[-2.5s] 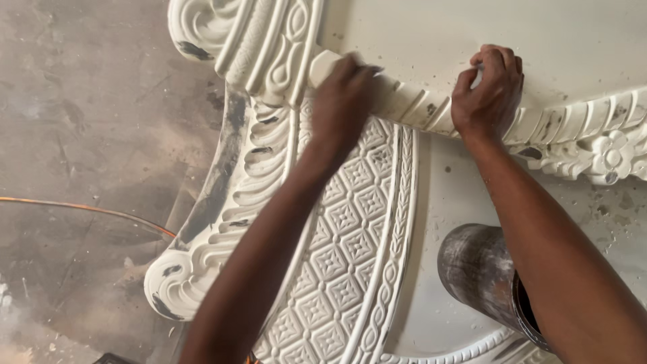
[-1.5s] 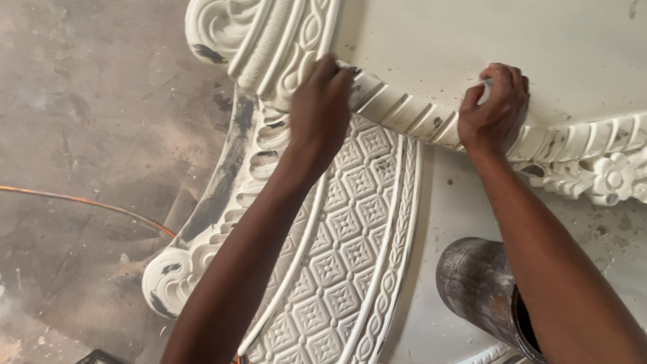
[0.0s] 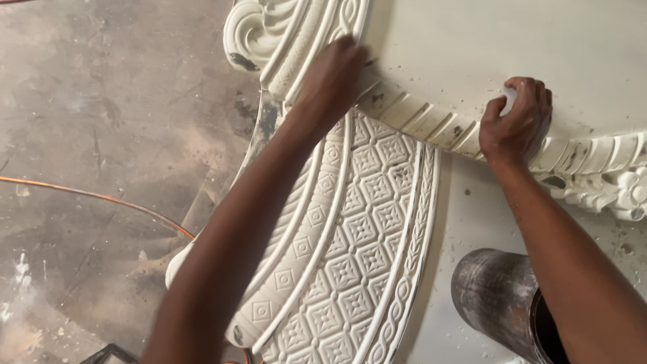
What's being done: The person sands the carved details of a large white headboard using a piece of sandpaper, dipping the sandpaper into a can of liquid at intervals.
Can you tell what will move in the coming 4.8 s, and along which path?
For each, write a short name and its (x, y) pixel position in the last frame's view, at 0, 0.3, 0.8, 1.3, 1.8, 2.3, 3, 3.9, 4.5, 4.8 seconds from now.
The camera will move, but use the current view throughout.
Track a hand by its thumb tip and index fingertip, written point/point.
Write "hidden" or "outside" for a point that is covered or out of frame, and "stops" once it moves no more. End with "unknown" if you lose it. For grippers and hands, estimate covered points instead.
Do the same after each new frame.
small worn black sandpaper piece: hidden hidden (400, 184) (579, 320) (541, 325) (513, 329) outside outside outside outside
left hand: (361, 72)/(356, 67) (370, 58)/(365, 54) (402, 187)/(404, 181) (571, 313)/(567, 298) (514, 316)/(549, 288) (609, 273)/(621, 244) (629, 194)/(644, 166) (642, 195)/outside outside (646, 195)/outside
right hand: (508, 104)/(509, 91) (509, 100)/(510, 89) (488, 107)/(498, 96) (588, 342)/(563, 300) (481, 313)/(475, 309) (544, 350)/(514, 324) outside outside outside outside

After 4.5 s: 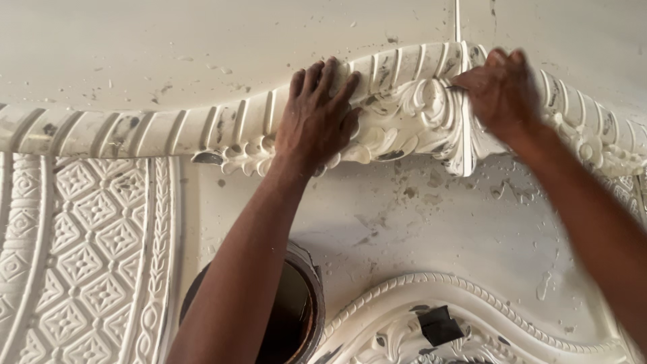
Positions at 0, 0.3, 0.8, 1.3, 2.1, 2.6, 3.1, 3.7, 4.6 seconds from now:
small worn black sandpaper piece: (452, 83) (452, 81) (453, 104) (451, 119) (445, 146) (457, 143) (441, 155) (455, 146) (437, 151)
right hand: (468, 77)/(464, 81) (465, 79)/(454, 80) (444, 120)/(441, 102) (439, 130)/(449, 114) (442, 165)/(439, 149) (440, 171)/(440, 137) (433, 177)/(455, 142) (437, 160)/(470, 141) (422, 157)/(452, 140)

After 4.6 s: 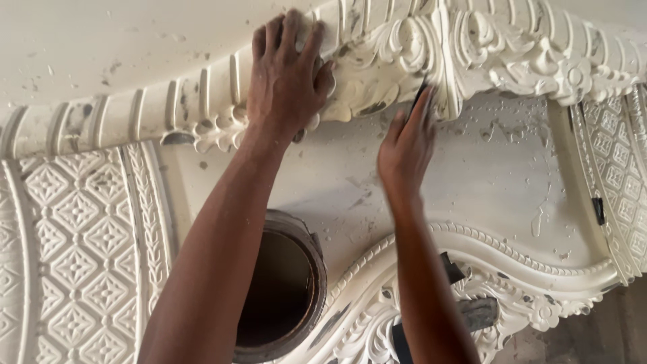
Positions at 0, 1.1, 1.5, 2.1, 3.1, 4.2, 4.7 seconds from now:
small worn black sandpaper piece: (420, 97) (421, 87) (403, 91) (421, 90) (401, 82) (465, 119) (511, 207)
folded black sandpaper piece: (598, 210) (598, 210) (598, 210) (598, 210) (598, 210) (598, 210) (567, 218)
right hand: (404, 106)/(435, 83) (420, 128)/(415, 92) (415, 97)/(411, 98) (430, 94)/(425, 88) (407, 89)/(403, 81) (466, 142)/(453, 128) (571, 188)/(577, 182)

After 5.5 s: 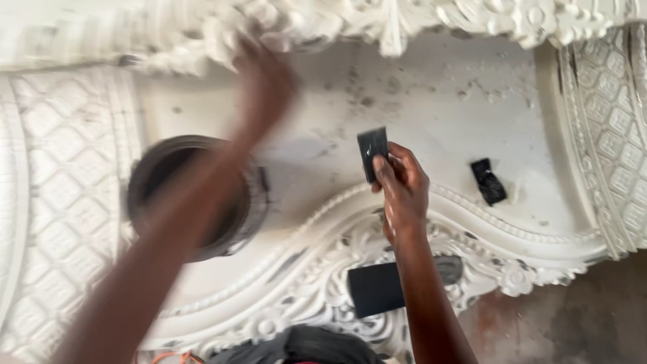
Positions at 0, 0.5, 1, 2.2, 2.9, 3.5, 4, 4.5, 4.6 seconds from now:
folded black sandpaper piece: (373, 153) (229, 281) (230, 310) outside outside (59, 355) (64, 363) (84, 355) (92, 352)
left hand: (289, 65)/(270, 37) (276, 248)/(274, 245) (243, 277)/(238, 280) (160, 281)/(172, 284) (145, 291)/(132, 263) (151, 300)/(135, 268) (153, 306)/(151, 281) (161, 285)/(164, 277) (160, 287)/(164, 280)
right hand: (378, 160)/(381, 150) (285, 255)/(293, 232) (306, 258)/(305, 250) (197, 294)/(201, 290) (162, 304)/(164, 286) (194, 284)/(198, 269) (185, 288)/(198, 277) (190, 296)/(201, 280) (198, 289)/(207, 277)

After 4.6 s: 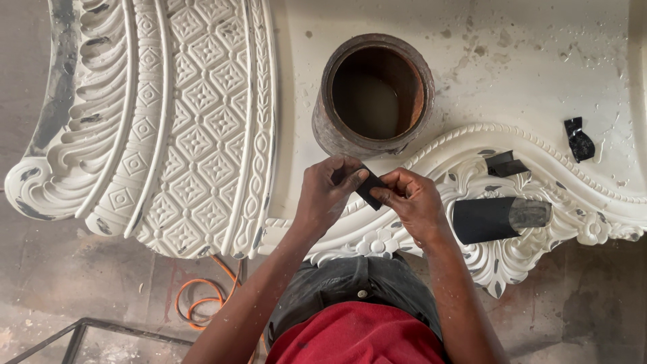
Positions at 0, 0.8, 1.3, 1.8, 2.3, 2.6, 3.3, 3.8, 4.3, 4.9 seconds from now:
folded black sandpaper piece: (369, 187) (376, 187) (384, 163) (380, 155) (376, 148) (374, 144) (520, 9) outside outside outside
left hand: (365, 173)/(361, 172) (371, 176)/(371, 163) (370, 166)/(372, 148) (358, 101)/(359, 78) (338, 78)/(342, 62) (369, 24)/(374, 8) outside outside outside outside
right hand: (373, 192)/(375, 186) (385, 196)/(372, 178) (389, 179)/(382, 167) (336, 125)/(338, 129) (354, 127)/(358, 127) (383, 141)/(379, 137) outside outside outside outside

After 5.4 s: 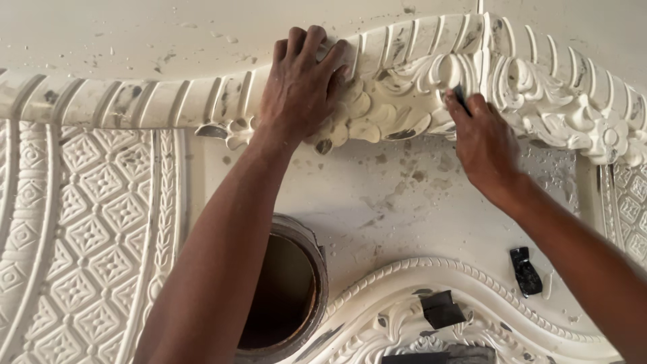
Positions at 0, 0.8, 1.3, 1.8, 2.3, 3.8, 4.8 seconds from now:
folded black sandpaper piece: (460, 98) (466, 85) (462, 88) (461, 104) (474, 72) (445, 75) (436, 86)
right hand: (465, 113)/(455, 90) (474, 108)/(453, 89) (471, 117)/(455, 89) (462, 128)/(456, 105) (472, 95)/(460, 89) (448, 92)/(444, 77) (443, 101)/(433, 89)

